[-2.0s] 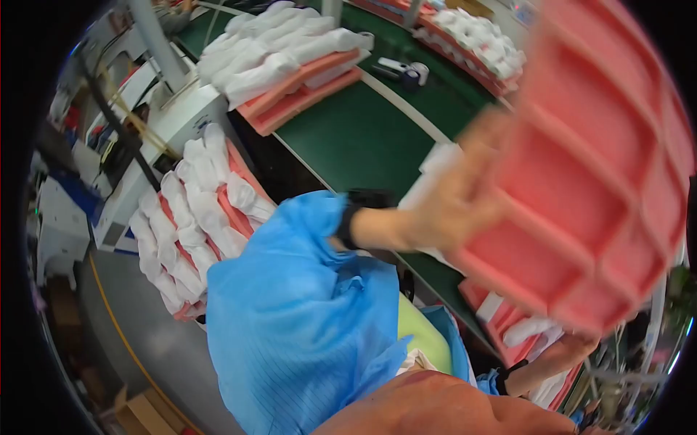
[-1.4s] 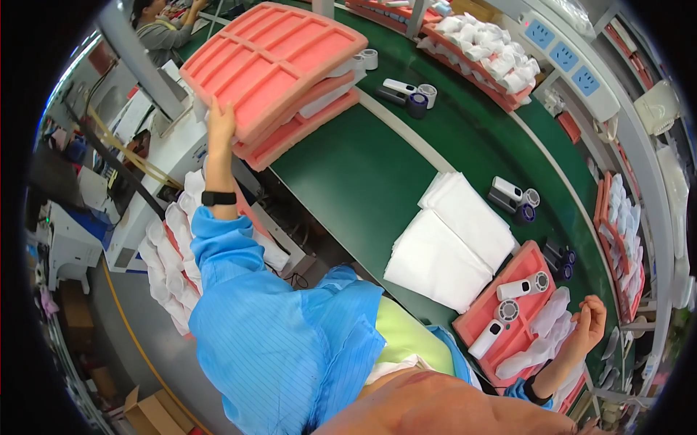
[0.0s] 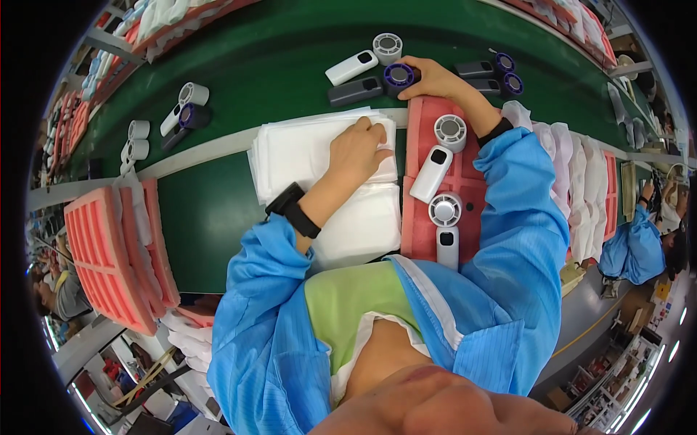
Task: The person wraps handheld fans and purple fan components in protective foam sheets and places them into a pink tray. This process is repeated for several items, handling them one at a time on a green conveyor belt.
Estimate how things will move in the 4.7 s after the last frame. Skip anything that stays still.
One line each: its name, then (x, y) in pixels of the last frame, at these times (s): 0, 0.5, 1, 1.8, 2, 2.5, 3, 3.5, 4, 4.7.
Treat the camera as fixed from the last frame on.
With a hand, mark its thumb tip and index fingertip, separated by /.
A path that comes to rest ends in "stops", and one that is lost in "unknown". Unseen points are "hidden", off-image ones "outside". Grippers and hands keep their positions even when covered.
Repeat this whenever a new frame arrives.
dark purple handheld fan: (376, 85) (428, 47) (379, 108) (393, 87) (403, 95) (443, 63) (484, 46) (526, 57) stops
dark purple handheld fan: (486, 66) (486, 66) (486, 66) (486, 66) (486, 66) (486, 66) (486, 66) (517, 69) (435, 93) (399, 90)
white foam sleeve: hidden (359, 138) (333, 89) (384, 81) (401, 88) (419, 60) (486, 46) (526, 57) stops
white foam sleeve: hidden hidden hidden hidden hidden hidden hidden (371, 151) (369, 136) (353, 79)
left hand: (387, 148)/(379, 142) (366, 127)/(363, 126) (332, 88)/(336, 84) (404, 120)/(392, 71) (400, 168)/(396, 100) (358, 93)/(334, 75) (381, 158)/(375, 146) (374, 151)/(370, 150) (358, 120)/(355, 125) (319, 73)/(333, 75)
right hand: (401, 98)/(390, 69) (468, 77)/(466, 36) (387, 130)/(377, 69) (403, 139)/(410, 63) (400, 132)/(401, 80) (412, 115)/(424, 90) (472, 45)/(475, 41) (523, 76)/(531, 69) (452, 126)/(434, 67) (386, 120)/(386, 52)

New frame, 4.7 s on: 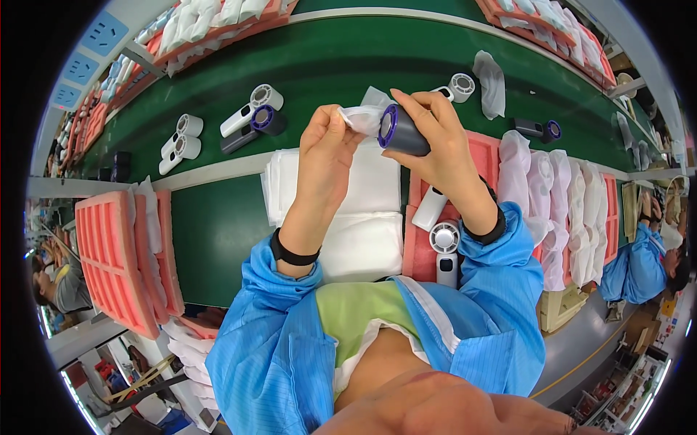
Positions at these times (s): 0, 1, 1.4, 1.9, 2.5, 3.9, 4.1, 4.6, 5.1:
dark purple handheld fan: (403, 129) (392, 146) (391, 112) (461, 70) stops
dark purple handheld fan: (538, 129) (538, 129) (538, 129) (538, 129) (584, 117) (399, 135) (421, 137) (368, 148) (355, 134)
white foam sleeve: (365, 114) (387, 138) (383, 109) (461, 70) stops
white foam sleeve: hidden hidden hidden hidden (387, 166) (375, 95) (395, 103) (373, 130) (357, 125)
left hand: (336, 108)/(348, 110) (389, 162)/(373, 115) (369, 145)/(349, 136) (388, 182)/(380, 169) (376, 175)/(371, 174) (403, 149)/(410, 147) (408, 164)/(420, 153) (379, 162)/(363, 117) (334, 127)/(316, 116)
right hand: (394, 152)/(394, 92) (394, 174)/(392, 135) (396, 149)/(411, 122) (439, 82)/(444, 78) (571, 119)/(582, 120) (400, 140)/(408, 89) (401, 133)/(422, 82) (393, 168)/(389, 118) (394, 157)/(395, 129)

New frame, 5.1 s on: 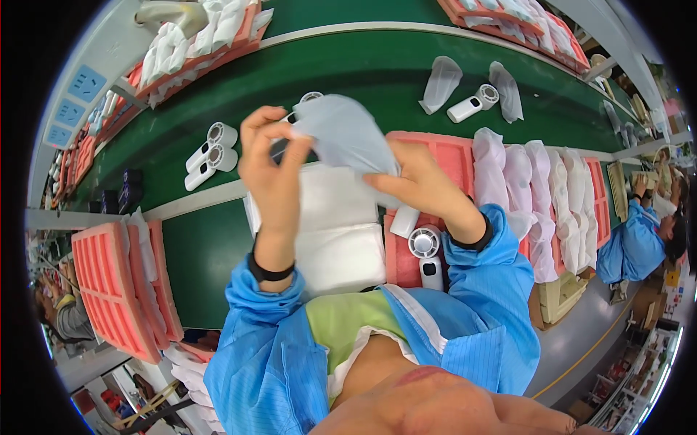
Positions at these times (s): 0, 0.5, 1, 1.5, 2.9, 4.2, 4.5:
dark purple handheld fan: (346, 139) (380, 94) (356, 96) stops
white handheld fan: (473, 104) (473, 104) (475, 87) (219, 200) (212, 187) (160, 292) (124, 311)
white foam sleeve: (344, 136) (380, 94) (356, 96) stops
white foam sleeve: hidden hidden (335, 193) (288, 193) (281, 155) (221, 247) (165, 266)
left hand: (322, 143)/(305, 134) (354, 197)/(346, 185) (344, 192)/(338, 189) (305, 174)/(303, 178) (335, 179)/(325, 176) (259, 169)/(251, 161) (252, 229)/(236, 189)
right hand: (378, 167)/(377, 141) (400, 95)/(404, 90) (493, 93)/(501, 78) (360, 174)/(346, 124) (334, 163)/(337, 122) (326, 220)/(310, 185) (314, 240)/(285, 212)

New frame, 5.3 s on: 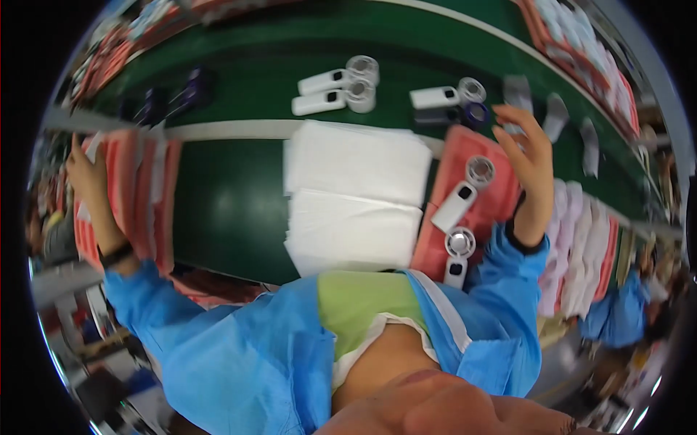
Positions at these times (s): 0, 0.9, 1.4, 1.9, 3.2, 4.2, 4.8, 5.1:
white handheld fan: (464, 192) (483, 148) (462, 141) (431, 171) (413, 122) (437, 66) (452, 86) (451, 161)
white foam sleeve: hidden hidden (398, 156) (403, 158) (405, 121) (437, 66) (452, 86) (451, 161)
left hand: (92, 163)/(76, 157) (405, 171)/(399, 165) (402, 145)/(399, 145) (416, 144)/(417, 139) (389, 134)/(376, 119) (394, 174)/(390, 170) (389, 170)/(385, 168) (386, 168)/(382, 166)
right hand: (495, 129)/(493, 107) (492, 162)/(492, 125) (457, 163)/(472, 112) (418, 189)/(424, 110) (422, 165)/(431, 132) (471, 72)/(474, 66) (466, 111)/(459, 92) (487, 149)/(493, 134)

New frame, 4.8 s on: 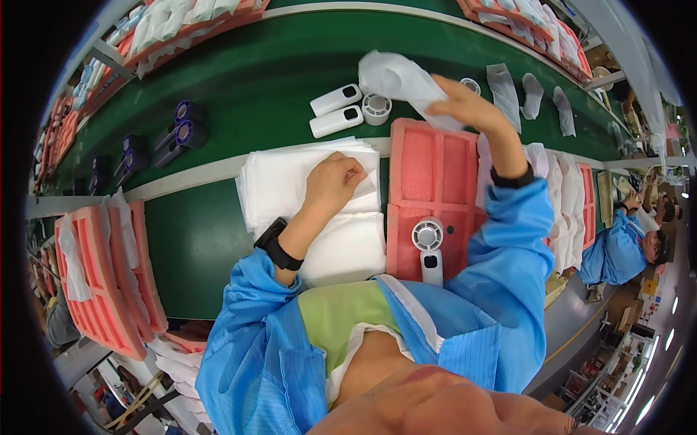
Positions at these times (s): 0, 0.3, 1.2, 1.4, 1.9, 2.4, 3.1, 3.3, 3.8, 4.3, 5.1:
white handheld fan: (408, 85) (426, 171) stops
dark purple handheld fan: (458, 112) (458, 112) (460, 113) (485, 96) (389, 163) (450, 142) (446, 130) (433, 127) (380, 128) (390, 115) (413, 97)
white foam sleeve: (408, 85) (426, 171) stops
white foam sleeve: (359, 177) (359, 180) (352, 172) (349, 173) (341, 143) (374, 104) (395, 115) (395, 113) (363, 119) (391, 109) (405, 130)
left hand: (362, 176)/(357, 174) (358, 175)/(354, 173) (355, 172)/(350, 169) (351, 168)/(347, 165) (326, 136)/(328, 136) (330, 104)/(343, 109) (406, 144)/(405, 144) (398, 147)/(399, 144) (384, 154)/(380, 104) (387, 138)/(366, 107) (378, 132)/(369, 124)
right hand: (425, 106)/(416, 89) (452, 138)/(455, 123) (481, 123)/(479, 102) (496, 103)/(497, 80) (393, 167)/(387, 112) (386, 151)/(393, 92) (390, 148)/(406, 88) (391, 145)/(405, 94) (386, 176)/(394, 112) (395, 138)/(403, 106) (423, 139)/(424, 105)

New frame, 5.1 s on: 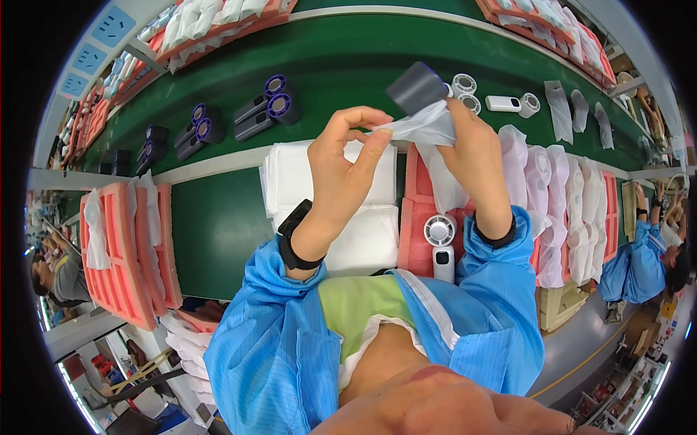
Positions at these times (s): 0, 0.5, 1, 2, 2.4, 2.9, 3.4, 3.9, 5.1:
dark purple handheld fan: (423, 96) (391, 120) (373, 130) (435, 86) (410, 91) (413, 92) (396, 82) (420, 61) (420, 61)
white handheld fan: (513, 104) (513, 104) (513, 104) (513, 104) (513, 104) (513, 104) (513, 104) (543, 115) (364, 118)
white foam sleeve: (419, 127) (394, 130) (373, 125) (440, 82) (408, 89) (407, 92) (396, 82) (420, 61) (420, 61)
white foam sleeve: hidden hidden hidden hidden hidden hidden hidden (338, 168) (345, 144)
left hand: (391, 128)/(384, 121) (381, 119)/(378, 109) (352, 93)/(349, 84) (359, 113)/(351, 108) (387, 107)/(369, 93) (375, 100)/(358, 91) (353, 110)/(344, 93) (368, 185)/(364, 173) (335, 137)/(339, 136)
right hand: (440, 136)/(440, 103) (430, 135)/(411, 106) (418, 141)/(397, 117) (435, 128)/(439, 105) (410, 130)/(419, 104) (411, 136)/(421, 107) (379, 94)/(390, 72) (555, 119)/(556, 118) (399, 144)/(378, 84)

